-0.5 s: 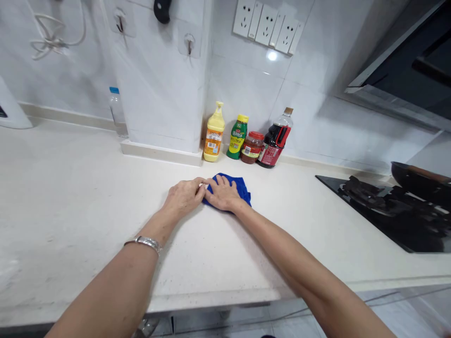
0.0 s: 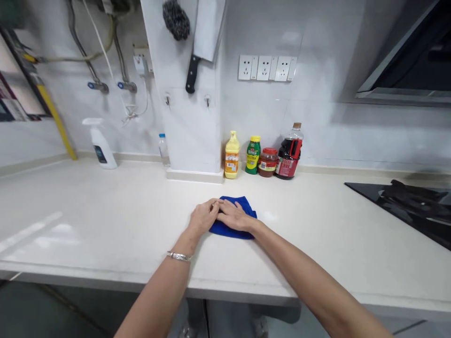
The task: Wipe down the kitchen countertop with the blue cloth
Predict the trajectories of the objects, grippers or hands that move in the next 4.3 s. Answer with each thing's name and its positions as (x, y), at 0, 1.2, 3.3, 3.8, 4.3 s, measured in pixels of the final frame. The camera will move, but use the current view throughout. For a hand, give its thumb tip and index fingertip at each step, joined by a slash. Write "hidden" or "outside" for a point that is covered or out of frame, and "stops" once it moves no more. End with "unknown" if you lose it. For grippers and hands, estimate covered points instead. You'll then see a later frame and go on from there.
blue cloth: (235, 217) (198, 243) hidden hidden (257, 232)
left hand: (216, 204)/(221, 202) (212, 237)/(213, 219) unknown
right hand: (214, 213)/(210, 206) (238, 206)/(234, 204) (236, 205)/(235, 203) (334, 253)/(322, 239) (365, 264)/(351, 255)

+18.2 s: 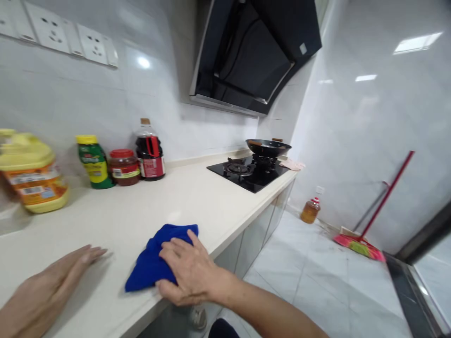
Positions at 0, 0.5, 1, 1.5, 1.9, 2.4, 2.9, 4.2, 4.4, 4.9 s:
blue cloth: (161, 257) (115, 249) (105, 236) (135, 228) (111, 239) (112, 242) (89, 255) (90, 253) (93, 256) (71, 232)
left hand: (90, 256)/(105, 255) (89, 250)/(101, 240) (76, 256)/(83, 238) unknown
right hand: (150, 292)/(154, 257) (94, 265)/(84, 258) (102, 239)/(99, 229) (132, 236)/(137, 225) (108, 245)/(99, 237) (119, 227)/(127, 222) (122, 224)/(123, 217) (96, 238)/(113, 200) (94, 247)/(97, 220) (103, 228)/(103, 221)

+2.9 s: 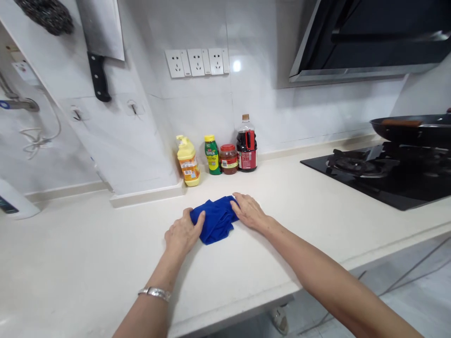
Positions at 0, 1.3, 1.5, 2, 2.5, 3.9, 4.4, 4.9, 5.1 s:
blue cloth: (216, 219) (220, 220) (222, 223) (211, 202) (219, 223) (213, 226) (272, 196) (242, 231) (210, 266)
left hand: (202, 212)/(191, 211) (214, 212)/(209, 209) (216, 213)/(214, 209) (197, 209)/(200, 197) (208, 214)/(204, 209) (178, 211)/(183, 207) (177, 213)/(182, 204) (188, 216)/(191, 208) (185, 216)/(189, 210)
right hand: (233, 202)/(232, 196) (223, 210)/(228, 182) (223, 217)/(221, 195) (227, 204)/(227, 199) (224, 213)/(226, 205) (203, 235)/(196, 222) (260, 196)/(261, 189) (226, 243)/(228, 219) (194, 294)/(192, 256)

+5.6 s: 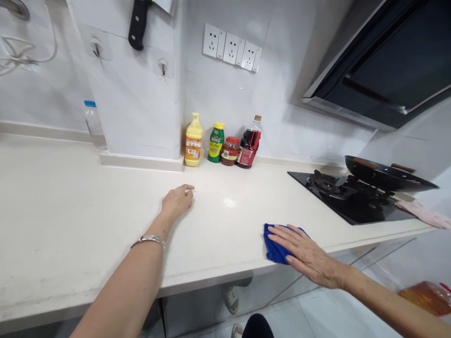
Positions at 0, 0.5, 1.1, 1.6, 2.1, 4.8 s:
blue cloth: (284, 243) (205, 239) (176, 186) (247, 184) (255, 203) (330, 209)
left hand: (189, 195)/(194, 191) (147, 193)/(153, 191) (131, 191)/(140, 190) (131, 193)/(141, 191) (133, 194)/(142, 192) unknown
right hand: (285, 259)/(267, 238) (197, 260)/(182, 236) (165, 190)/(163, 181) (238, 182)/(239, 177) (244, 204)/(244, 193) (313, 199)/(320, 201)

